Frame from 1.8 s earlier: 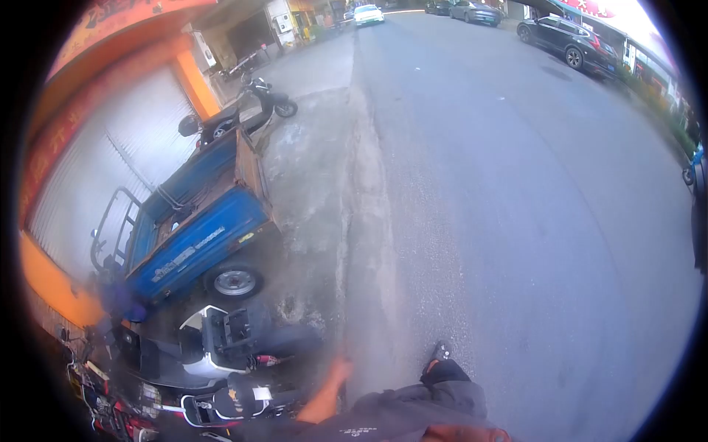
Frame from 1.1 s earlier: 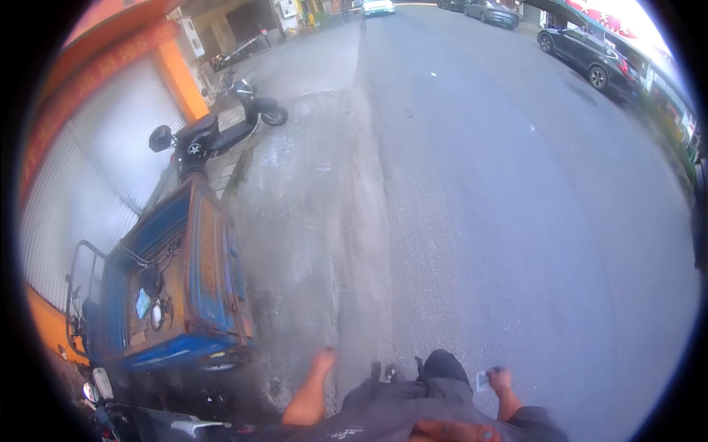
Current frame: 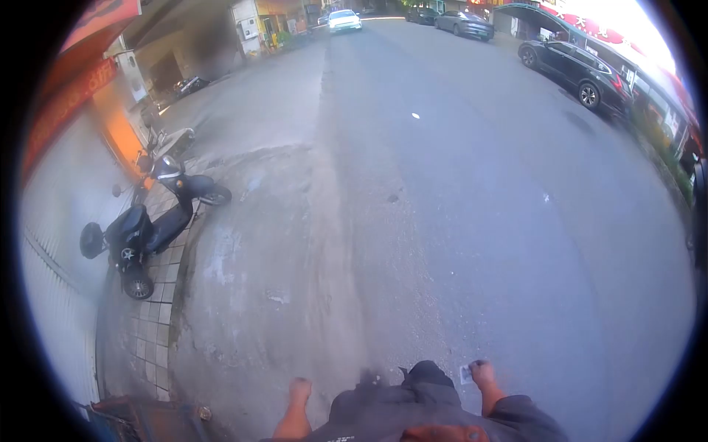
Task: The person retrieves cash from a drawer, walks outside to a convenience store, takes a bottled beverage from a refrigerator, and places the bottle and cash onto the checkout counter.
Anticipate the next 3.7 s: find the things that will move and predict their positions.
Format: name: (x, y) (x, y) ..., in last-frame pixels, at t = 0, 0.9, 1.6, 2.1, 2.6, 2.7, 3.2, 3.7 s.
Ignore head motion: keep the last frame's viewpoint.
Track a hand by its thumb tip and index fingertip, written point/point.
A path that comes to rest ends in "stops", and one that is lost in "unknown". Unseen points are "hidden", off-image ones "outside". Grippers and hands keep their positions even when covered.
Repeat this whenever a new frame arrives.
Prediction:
folded banknote: (467, 375) (403, 131) (382, 101) (362, 81) (360, 75) (356, 64) (346, 64) (346, 60)
left hand: (306, 383)/(308, 385) (309, 202)/(306, 203) (320, 120)/(320, 122) (313, 99)/(312, 101) (320, 75)/(320, 76) (317, 78)/(317, 79) (310, 72)/(310, 73) (316, 62)/(315, 64)
right hand: (471, 366)/(473, 365) (405, 125)/(407, 129) (383, 98)/(385, 101) (363, 79)/(364, 81) (361, 73)/(361, 75) (357, 62)/(358, 64) (347, 63)/(348, 64) (346, 59)/(347, 60)

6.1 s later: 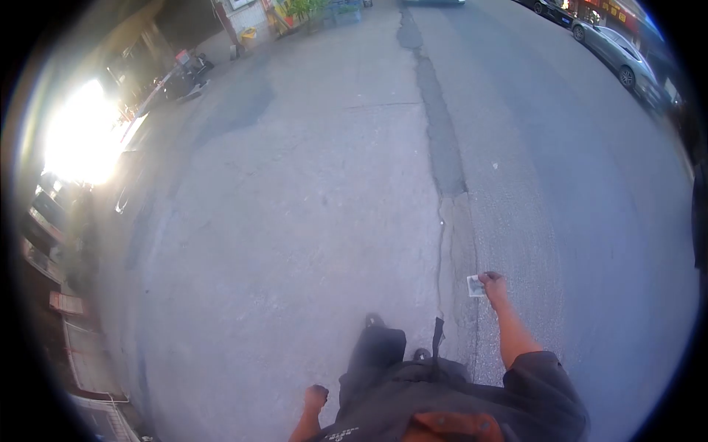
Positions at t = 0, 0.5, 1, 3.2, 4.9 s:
folded banknote: (477, 285) (437, 231) (423, 110) hidden hidden
left hand: (326, 397)/(324, 397) (294, 180)/(293, 183) (320, 139)/(318, 142) (346, 22)/(346, 24) outside
right hand: (482, 277)/(484, 276) (440, 224)/(440, 227) (426, 104)/(427, 107) (388, 15)/(389, 16) (389, 1)/(390, 2)

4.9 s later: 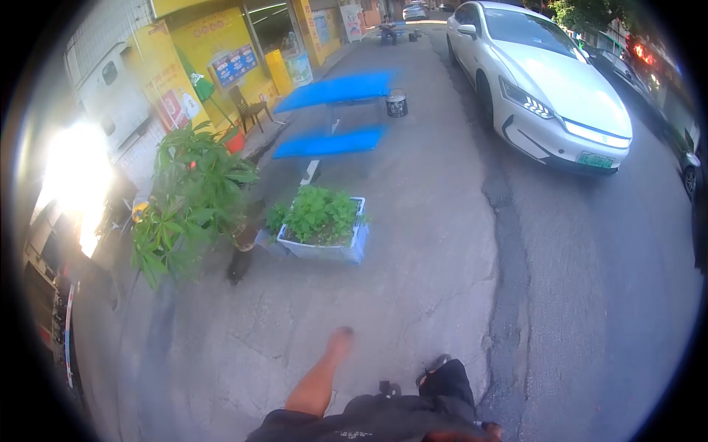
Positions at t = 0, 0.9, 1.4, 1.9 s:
folded banknote: hidden (490, 153) (469, 98) (455, 70)
left hand: (351, 334)/(349, 331) (409, 137)/(405, 140) (441, 33)/(442, 35) (428, 27)/(429, 29)
right hand: (482, 428)/(484, 426) (493, 148)/(494, 152) (490, 146)/(492, 149) (455, 67)/(456, 69)

